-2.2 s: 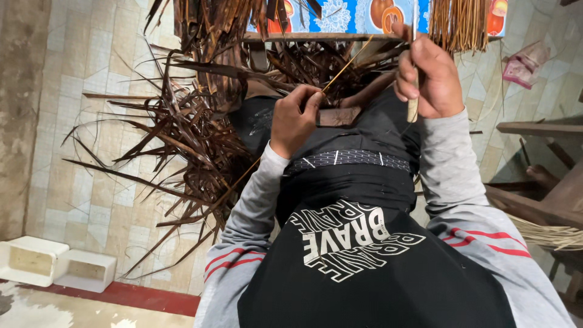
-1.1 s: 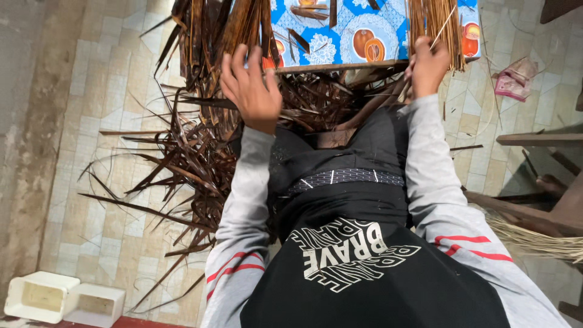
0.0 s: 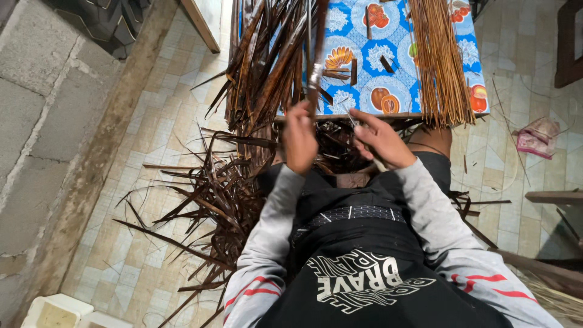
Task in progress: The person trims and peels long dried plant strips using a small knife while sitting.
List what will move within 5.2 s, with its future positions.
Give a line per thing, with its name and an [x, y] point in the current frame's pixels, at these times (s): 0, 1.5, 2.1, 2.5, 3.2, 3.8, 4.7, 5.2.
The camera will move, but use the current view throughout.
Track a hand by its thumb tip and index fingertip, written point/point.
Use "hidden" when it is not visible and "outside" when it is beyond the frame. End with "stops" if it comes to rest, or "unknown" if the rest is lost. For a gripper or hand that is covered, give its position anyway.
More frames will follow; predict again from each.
small knife with pale handle: [364, 141] [371, 143] [358, 153] [351, 154] [359, 148] [388, 141] [377, 150] [388, 146]
long dried palm leaf with midrib: [318, 55] [384, 88] [366, 89] [386, 98] [368, 103] [382, 107] [372, 103] [378, 108]
dark brown leaf blade strip: hidden hidden hidden hidden hidden hidden [339, 174] [375, 199]
left hand: [304, 119]/[308, 116] [326, 131]/[330, 129] [344, 147]/[342, 148] [340, 148]/[339, 160] [345, 150]/[341, 172] [340, 166]/[337, 181] [337, 148]/[340, 138] [333, 150]/[339, 142]
right hand: [357, 130]/[351, 111] [361, 135]/[368, 144] [353, 149]/[344, 132] [349, 154]/[342, 156] [359, 151]/[351, 132] [382, 131]/[379, 110] [367, 137]/[366, 115] [385, 129]/[382, 109]

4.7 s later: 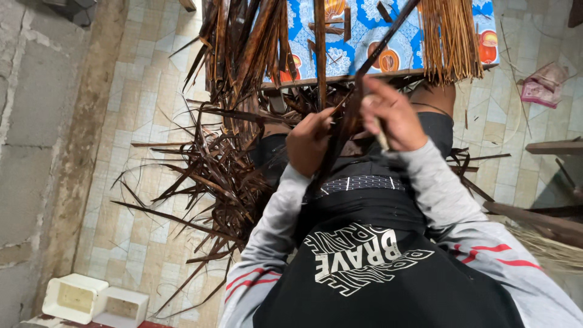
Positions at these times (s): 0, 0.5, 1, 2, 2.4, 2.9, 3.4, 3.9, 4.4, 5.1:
small knife with pale handle: [375, 118] [387, 113] [396, 105] [385, 102] [404, 96] [400, 85] [365, 131] [372, 121] [374, 130] [346, 129]
long dried palm leaf with midrib: [369, 64] [377, 70] [370, 77] [372, 66] [393, 58] [396, 54] [381, 61] [369, 68] [360, 77] [336, 133]
dark brown leaf blade strip: [335, 146] [375, 170] [416, 188] [352, 189] stops
left hand: [331, 119]/[335, 107] [328, 121]/[334, 112] [328, 131]/[330, 122] [309, 127]/[309, 108] [310, 129]/[312, 115] [315, 134]/[316, 134] [328, 131]/[333, 127] [329, 133]/[334, 133] [326, 135]/[333, 136] [334, 131]/[335, 139]
right hand: [365, 104]/[363, 79] [384, 93]/[381, 70] [393, 85]/[385, 54] [381, 84]/[376, 63] [407, 77]/[396, 43] [401, 78]/[378, 56] [360, 114]/[343, 92] [362, 110]/[350, 84] [364, 126]/[348, 102] [346, 131]/[334, 110]

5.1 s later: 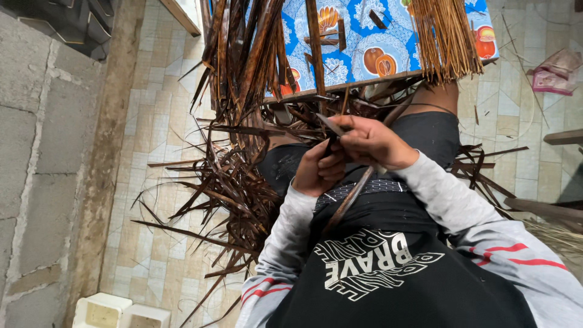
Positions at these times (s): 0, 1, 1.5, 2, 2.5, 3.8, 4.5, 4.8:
small knife with pale handle: [344, 137] [354, 115] [351, 113] [377, 123] [388, 130] [380, 101] [343, 125] [368, 108]
long dried palm leaf with midrib: [335, 141] [368, 74] [359, 73] [359, 105] [352, 112] [368, 79] [356, 107] [366, 85]
left hand: [333, 140]/[334, 147] [336, 140]/[330, 119] [340, 127]/[341, 114] [340, 136]/[346, 129] [300, 123]/[304, 119] [316, 140]/[319, 136] [327, 133]/[328, 126] [332, 136]/[333, 129]
right hand: [344, 138]/[332, 119] [346, 116]/[346, 105] [351, 112]/[350, 100] [367, 100]/[362, 90] [390, 128]/[405, 105] [374, 83]/[372, 67] [341, 133]/[332, 109] [361, 103]/[356, 92]

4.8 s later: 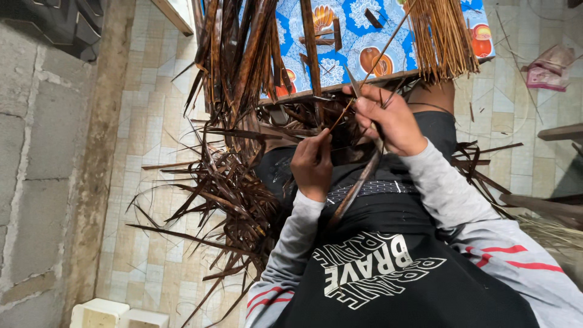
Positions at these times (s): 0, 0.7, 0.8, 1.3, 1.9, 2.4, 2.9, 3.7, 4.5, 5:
small knife with pale handle: [364, 108] [347, 130] [371, 121] [383, 116] [370, 115] [369, 116] [363, 118] [389, 86] [349, 73] [332, 131]
long dried palm leaf with midrib: [363, 84] [356, 101] [350, 109] [361, 97] [366, 88] [368, 87] [360, 99] [353, 109] [330, 108] [305, 118]
left hand: [329, 136]/[329, 129] [329, 139]/[330, 132] [327, 142]/[328, 136] [317, 147]/[320, 143] [328, 137]/[331, 129] [333, 139]/[339, 129] [335, 132]/[343, 122] [325, 142]/[328, 137] [316, 147]/[317, 142] [303, 128]/[301, 126]
right hand: [358, 102]/[352, 91] [341, 132]/[330, 123] [363, 108]/[352, 92] [370, 91]/[363, 96] [364, 100]/[357, 89] [364, 105]/[355, 98] [356, 107]/[350, 111] [382, 81]/[380, 56] [342, 70]/[342, 52] [327, 129]/[310, 115]

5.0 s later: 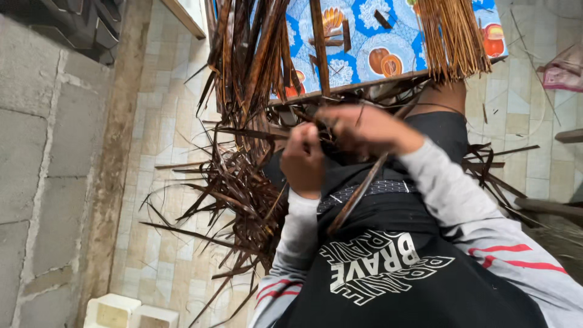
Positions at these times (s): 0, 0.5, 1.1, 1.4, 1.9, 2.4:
small knife with pale handle: [342, 129] [391, 98] [385, 123] [400, 104] [356, 136] [363, 119]
long dried palm leaf with midrib: [315, 117] [352, 101] [367, 95] [366, 97] [372, 105] [360, 100]
left hand: [313, 127]/[311, 125] [332, 141]/[334, 133] [332, 140]/[338, 132] [334, 137]/[340, 128] [337, 133]/[343, 124] [340, 129]/[349, 119]
right hand: [337, 127]/[320, 114] [388, 55]/[360, 81] [385, 96]/[355, 99] [401, 60]/[387, 116] [353, 119]/[333, 115] [363, 117]/[366, 118]

